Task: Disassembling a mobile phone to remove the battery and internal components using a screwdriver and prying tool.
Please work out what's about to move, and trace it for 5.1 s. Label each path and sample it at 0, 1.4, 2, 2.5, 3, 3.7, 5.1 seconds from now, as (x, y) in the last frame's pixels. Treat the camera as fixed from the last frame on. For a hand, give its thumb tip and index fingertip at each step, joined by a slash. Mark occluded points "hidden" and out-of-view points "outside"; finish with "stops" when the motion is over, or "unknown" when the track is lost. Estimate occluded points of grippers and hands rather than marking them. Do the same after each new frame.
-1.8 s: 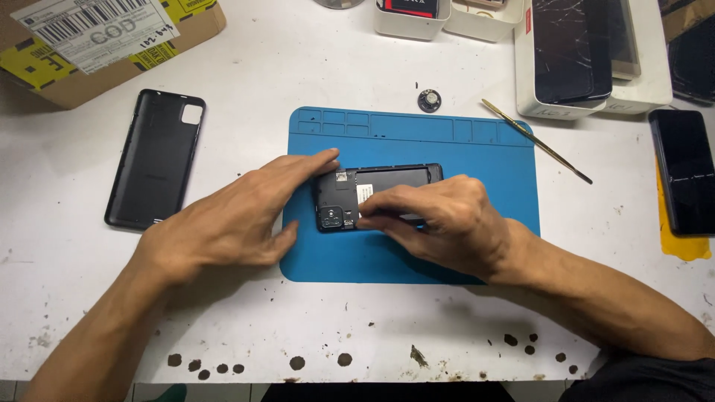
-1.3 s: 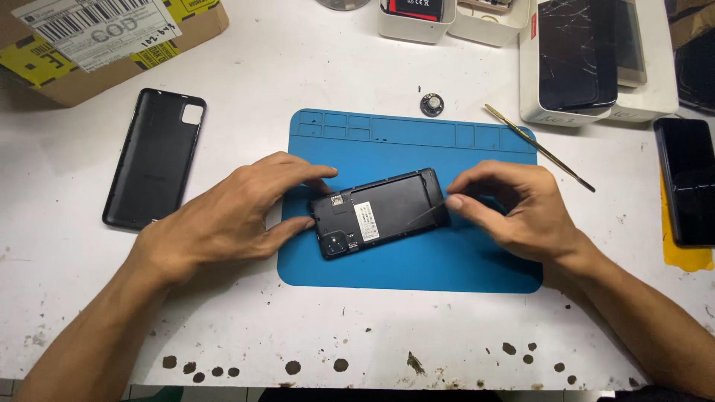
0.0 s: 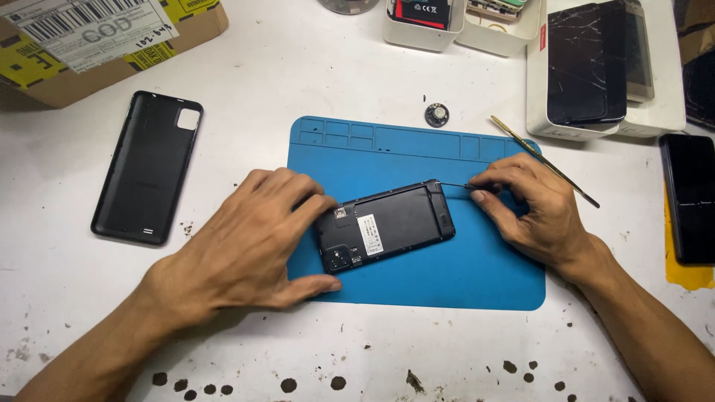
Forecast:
black phone with open back: (384, 226) (401, 235) (405, 238) (399, 237) (393, 234) (394, 235) (404, 233)
small black screwdriver: (474, 188) (496, 189) (489, 226) (477, 215) (468, 216) (480, 177) (484, 100)
left hand: (339, 290)/(333, 204) (329, 267)/(356, 190) (344, 231)/(353, 193) (345, 220)/(351, 204) (342, 212)/(347, 192) (332, 270)/(358, 195) (345, 270)/(355, 205)
right hand: (475, 192)/(475, 182) (498, 194)/(486, 186) (451, 236)/(450, 228) (453, 219)/(453, 227) (447, 221)/(448, 214) (478, 189)/(461, 167) (477, 104)/(472, 95)

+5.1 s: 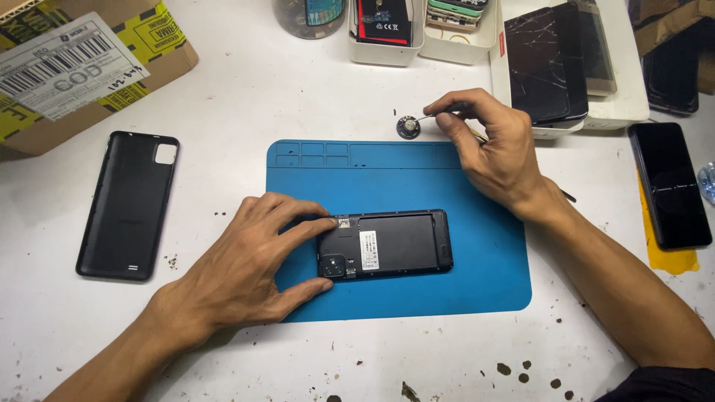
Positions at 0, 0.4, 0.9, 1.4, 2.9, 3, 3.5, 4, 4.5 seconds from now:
black phone with open back: (384, 245) (384, 245) (384, 245) (384, 245) (386, 229) stops
small black screwdriver: (447, 111) (429, 120) (430, 127) (399, 148) (402, 251) stops
left hand: (329, 287)/(333, 222) (329, 288)/(333, 223) (329, 289)/(333, 223) (329, 288)/(333, 224) (343, 284)/(332, 221) (343, 284)/(332, 223) (343, 285)/(332, 222) (344, 284)/(333, 221) (347, 278)/(350, 258)
right hand: (442, 115)/(436, 107) (425, 129)/(418, 119) (422, 134)/(416, 122) (398, 152)/(396, 143) (403, 261)/(398, 248) stops

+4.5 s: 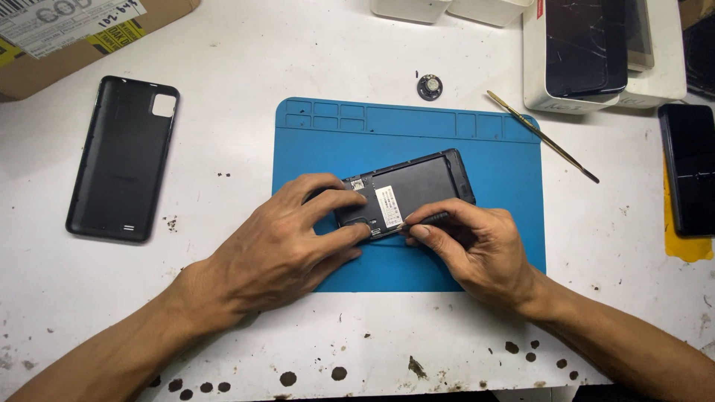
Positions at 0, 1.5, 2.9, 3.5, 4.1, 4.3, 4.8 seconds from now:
left hand: (359, 249)/(364, 228) (341, 238)/(349, 236) (387, 257)/(389, 216) (385, 247)/(392, 210) (373, 248)/(383, 209) (370, 247)/(382, 212) (334, 262)/(353, 190)
right hand: (417, 231)/(410, 217) (377, 254)/(389, 252) (385, 242)/(421, 239) (387, 243)/(409, 232) (414, 239)/(405, 247) (418, 227)/(420, 257) (390, 237)/(394, 222)

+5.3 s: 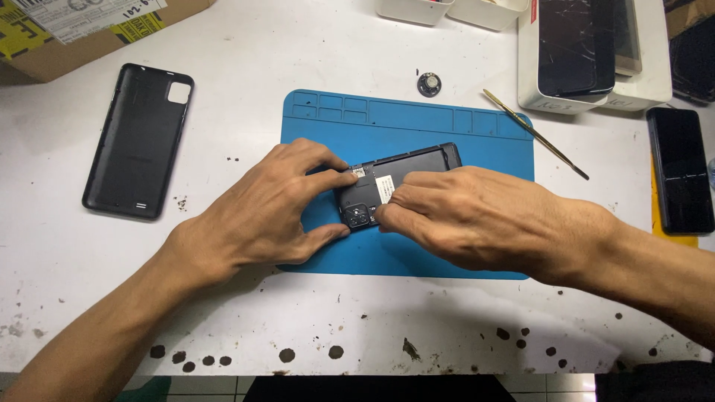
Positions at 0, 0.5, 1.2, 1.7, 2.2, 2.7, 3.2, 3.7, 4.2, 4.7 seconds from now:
black phone with open back: (400, 186) (398, 188) (400, 186) (398, 202) (393, 203) (392, 202) (396, 210) (400, 215) (411, 199) (403, 206)
small black screwdriver: hidden hidden hidden (474, 159) (461, 161) stops
black phone back cover: (137, 141) (137, 141) (137, 141) (137, 141) (137, 141) (137, 141) (137, 141) (137, 141) (147, 145) (181, 165)
left hand: (345, 235)/(358, 179) (345, 235)/(357, 170) (355, 239)/(360, 146) (333, 220)/(359, 140) (331, 229)/(345, 138) (337, 228)/(358, 150) (357, 191)/(363, 147) (351, 202)/(353, 189) (164, 150)/(100, 114) (183, 188)/(189, 128)
right hand: (419, 200)/(411, 224) (373, 236)/(411, 226) (384, 226)/(416, 223) (480, 162)/(472, 155) (450, 194)/(447, 162) (430, 245)/(430, 176) (437, 230)/(429, 166) (451, 197)/(437, 199) (462, 197)/(444, 189) (451, 209)/(451, 194)

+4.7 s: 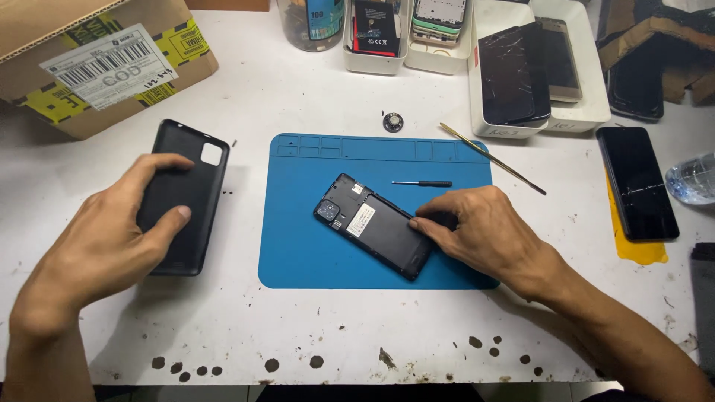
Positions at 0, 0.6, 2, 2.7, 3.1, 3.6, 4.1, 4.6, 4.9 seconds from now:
black phone back cover: (181, 198) (196, 199) (196, 193) stops
black phone battery: (375, 27) (376, 28) (397, 134) (421, 197) (446, 159) (461, 182) (435, 207) (405, 223) (395, 224)
left hand: (181, 215)/(188, 168) (205, 213)/(192, 170) (220, 207)/(203, 155) (333, 234)/(335, 176) (350, 245)/(358, 179) (347, 253)/(342, 183) (338, 258)/(335, 200) stops
right hand: (414, 225)/(414, 213) (390, 25)/(390, 8) (415, 133)/(406, 107) (432, 204)/(438, 175) (436, 147)/(428, 101) (457, 187)/(434, 174) (431, 237)/(422, 186) (395, 256)/(389, 210) (387, 260)/(381, 214)

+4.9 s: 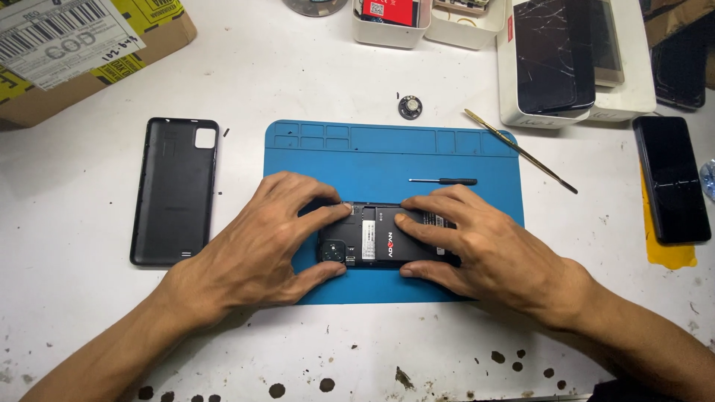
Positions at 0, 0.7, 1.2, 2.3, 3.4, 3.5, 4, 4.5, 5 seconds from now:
black phone battery: (416, 234) (406, 233) (402, 232) (398, 233) (396, 232) (395, 233) (395, 232) (396, 233) (400, 244)
left hand: (344, 271)/(350, 209) (331, 271)/(341, 196) (333, 273)/(341, 200) (344, 271)/(364, 223) (337, 274)/(337, 195) (333, 272)/(335, 198) (328, 273)/(336, 203) (329, 272)/(329, 198) (338, 235)/(347, 216)
right hand: (406, 275)/(399, 222) (400, 267)/(389, 219) (395, 264)/(386, 220) (435, 266)/(433, 221) (433, 263)/(432, 223) (434, 263)/(432, 223) (421, 269)/(414, 242) (417, 269)/(411, 237) (421, 273)/(422, 195)

